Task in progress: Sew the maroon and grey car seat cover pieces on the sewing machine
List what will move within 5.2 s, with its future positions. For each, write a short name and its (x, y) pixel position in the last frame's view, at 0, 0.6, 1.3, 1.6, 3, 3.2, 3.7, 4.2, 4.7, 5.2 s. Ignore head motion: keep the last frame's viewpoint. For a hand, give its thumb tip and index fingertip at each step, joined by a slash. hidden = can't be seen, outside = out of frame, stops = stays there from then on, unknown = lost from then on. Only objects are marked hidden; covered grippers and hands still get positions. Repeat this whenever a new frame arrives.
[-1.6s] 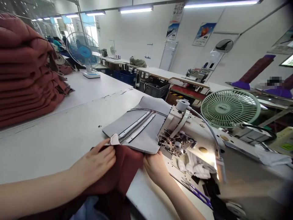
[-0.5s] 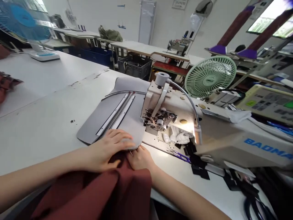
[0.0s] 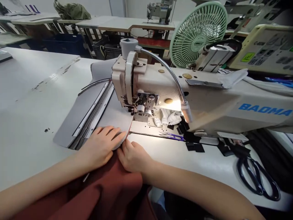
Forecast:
grey seat cover panel with white strips: (95, 112) (99, 111) (100, 104) (101, 102) (102, 99) (102, 96) (101, 100) (101, 97) (103, 96) (101, 95)
maroon seat cover piece: (101, 193) (112, 176) (106, 164) (99, 168) (85, 169) (80, 167) (72, 161) (118, 170) (119, 174) (116, 173)
left hand: (109, 145)/(123, 135) (120, 132)/(130, 128) (125, 120)/(130, 122) (126, 120)/(131, 119) (97, 146)/(107, 133) (93, 137)/(108, 131) (86, 169)/(100, 156) (126, 136)/(129, 142) (112, 138)/(120, 131) (124, 117)/(126, 116)
right hand: (122, 153)/(122, 151) (127, 141)/(124, 136) (132, 129)/(131, 130) (132, 127)/(131, 126) (126, 123)/(125, 124) (125, 123)/(125, 125) (125, 123)/(124, 126) (125, 123)/(125, 123) (128, 127)/(128, 129) (133, 133)/(129, 127)

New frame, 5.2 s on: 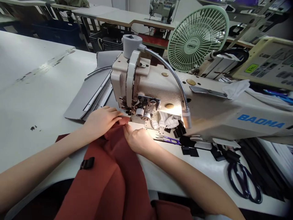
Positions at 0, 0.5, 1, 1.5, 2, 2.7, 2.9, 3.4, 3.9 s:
grey seat cover panel with white strips: (98, 93) (97, 94) (97, 95) (98, 92) (97, 91) (72, 81) (67, 78) (57, 86) (57, 93)
maroon seat cover piece: (110, 177) (116, 179) (120, 174) (115, 177) (113, 179) (88, 179) (88, 180) (85, 178) (95, 171)
left hand: (121, 118)/(123, 116) (123, 118)/(123, 119) (124, 118)/(126, 118) (122, 119)/(126, 118) (123, 119)/(127, 120) (107, 133)/(114, 126) (110, 129)/(121, 121) (118, 129)/(121, 126) (121, 124)/(124, 121)
right hand: (130, 135)/(125, 128) (132, 130)/(129, 126) (133, 132)/(127, 124) (129, 136)/(123, 125) (126, 134)/(122, 124) (123, 146)/(119, 130) (121, 143)/(118, 129) (119, 154)/(115, 134) (122, 140)/(121, 129)

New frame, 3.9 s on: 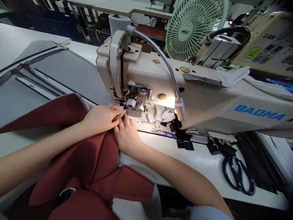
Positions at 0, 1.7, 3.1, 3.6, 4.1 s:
grey seat cover panel with white strips: (46, 82) (46, 79) (58, 89) (57, 88) (59, 89)
maroon seat cover piece: (89, 162) (88, 156) (90, 154) (91, 154) (94, 157)
left hand: (116, 117)/(119, 114) (107, 114)/(108, 119) (111, 120)/(122, 117) (114, 117)/(123, 113) (115, 120)/(122, 117)
right hand: (117, 133)/(116, 122) (108, 170)/(92, 155) (109, 165)/(107, 153) (110, 160)/(108, 150) (113, 153)/(109, 146)

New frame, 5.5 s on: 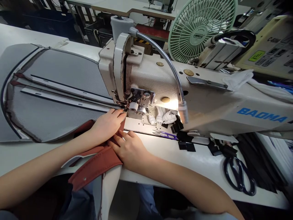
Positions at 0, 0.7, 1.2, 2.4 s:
grey seat cover panel with white strips: (55, 92) (56, 91) (57, 90) (60, 78)
maroon seat cover piece: (100, 160) (101, 159) (103, 157) (113, 148)
left hand: (118, 120)/(124, 114) (119, 119)/(124, 114) (118, 119)/(124, 114) (131, 126)/(125, 129)
right hand: (117, 150)/(111, 141) (116, 149)/(110, 139) (118, 149)/(110, 137) (122, 128)/(121, 125)

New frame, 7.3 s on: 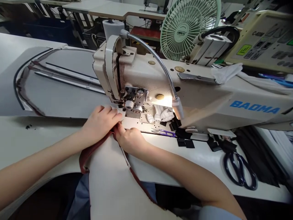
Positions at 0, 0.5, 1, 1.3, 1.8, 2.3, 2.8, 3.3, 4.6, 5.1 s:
grey seat cover panel with white strips: (62, 76) (62, 76) (61, 74) (59, 74) (52, 89) (48, 108) (48, 108) (50, 122) hidden (41, 128)
maroon seat cover piece: (110, 171) (112, 169) (117, 169) (117, 170) (117, 178) (117, 181) (117, 183) (107, 191) hidden hidden
left hand: (114, 118)/(116, 118) (116, 118)/(120, 118) (117, 113)/(121, 113) (115, 114)/(119, 113) (116, 117)/(119, 118) (116, 116)/(119, 117) (111, 119)/(118, 117) (118, 120)/(118, 120) unknown
right hand: (120, 134)/(116, 128) (124, 132)/(119, 125) (123, 125)/(121, 118) (124, 127)/(121, 120) (124, 127)/(120, 120) (124, 126)/(120, 120) (122, 126)/(119, 122) (116, 131)/(112, 127) unknown

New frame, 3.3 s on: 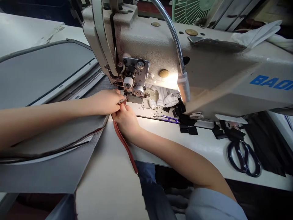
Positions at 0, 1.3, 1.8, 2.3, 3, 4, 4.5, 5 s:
grey seat cover panel with white strips: (50, 101) hidden (40, 104) (48, 126) (49, 122) (65, 101) (68, 101) (71, 99)
maroon seat cover piece: (110, 168) hidden hidden hidden (114, 131) (119, 117) (120, 122) (118, 129)

